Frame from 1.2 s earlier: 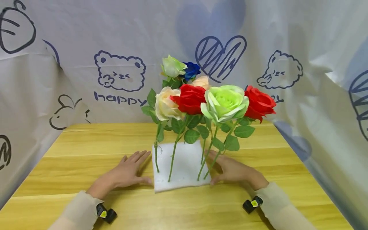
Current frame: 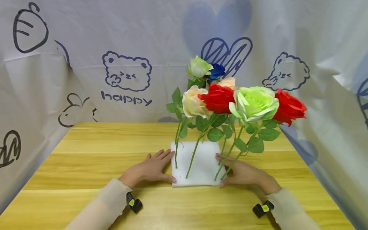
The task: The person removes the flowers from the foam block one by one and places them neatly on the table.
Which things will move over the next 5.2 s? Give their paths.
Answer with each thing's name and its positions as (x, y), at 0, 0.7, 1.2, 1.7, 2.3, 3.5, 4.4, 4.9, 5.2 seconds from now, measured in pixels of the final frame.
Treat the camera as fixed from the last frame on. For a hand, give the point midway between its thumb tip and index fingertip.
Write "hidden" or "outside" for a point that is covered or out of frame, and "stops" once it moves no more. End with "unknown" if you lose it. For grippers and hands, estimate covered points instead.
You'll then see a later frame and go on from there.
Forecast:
white foam block: (197, 164) (204, 162) stops
cream rose: (185, 122) (196, 120) (197, 119) (199, 119) (197, 119) (163, 104) (158, 118) (165, 129) (167, 135)
red rose: (210, 123) (222, 120) stops
small pale green rose: (195, 84) (199, 88) (197, 94) stops
left hand: (175, 162) (183, 160) (184, 153) (189, 153) (187, 154) (172, 142) (162, 149) (164, 158) (165, 161)
right hand: (215, 166) (221, 163) stops

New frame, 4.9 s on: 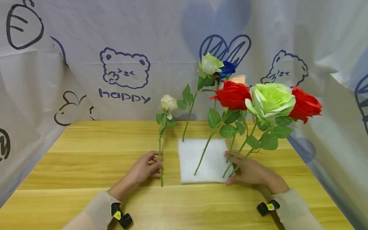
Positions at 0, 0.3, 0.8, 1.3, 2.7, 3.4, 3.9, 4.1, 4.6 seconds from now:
cream rose: (163, 128) (165, 133) (169, 139) (173, 142) stops
left hand: (162, 156) (164, 160) (167, 161) (173, 162) (190, 159) (197, 165) stops
right hand: (223, 164) (223, 164) (224, 166) (224, 174) (222, 173) stops

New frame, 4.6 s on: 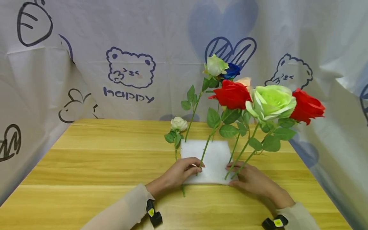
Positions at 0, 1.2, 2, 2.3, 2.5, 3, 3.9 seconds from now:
red rose: (222, 119) (209, 107) (180, 99) (170, 99) (165, 102) (153, 109) (155, 127)
left hand: (200, 166) (199, 157) (180, 154) (175, 155) (172, 156) (165, 159) (163, 164)

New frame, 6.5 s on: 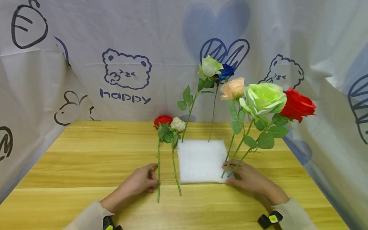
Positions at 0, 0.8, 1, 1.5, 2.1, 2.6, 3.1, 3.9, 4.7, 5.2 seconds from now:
red rose: (159, 147) (161, 129) stops
left hand: (159, 170) (161, 162) (162, 158) (167, 148) (174, 138) (178, 131) (182, 130) stops

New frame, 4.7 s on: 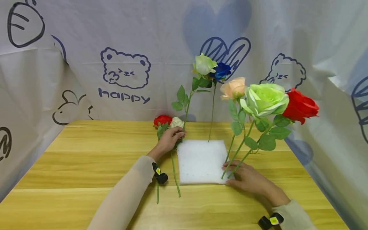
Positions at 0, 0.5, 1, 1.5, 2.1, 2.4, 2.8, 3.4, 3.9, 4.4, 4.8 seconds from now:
small pale green rose: (191, 93) (190, 91) (188, 89) (184, 85) (178, 79) (176, 79) (171, 82) (162, 88) (154, 94) (143, 103) (142, 112)
left hand: (184, 132) (183, 131) (183, 130) (182, 128) (180, 125) (177, 125) (173, 128) (163, 134) (155, 138) (147, 145) (144, 153)

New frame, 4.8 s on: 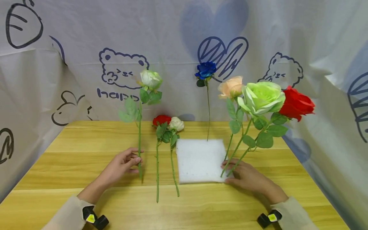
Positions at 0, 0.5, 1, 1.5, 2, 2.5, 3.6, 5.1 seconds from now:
small pale green rose: (141, 112) (140, 122) (135, 126) (137, 135) (139, 143) (141, 147) stops
left hand: (143, 153) (140, 161) (138, 163) (138, 168) (138, 172) (135, 172) (136, 172) (173, 142)

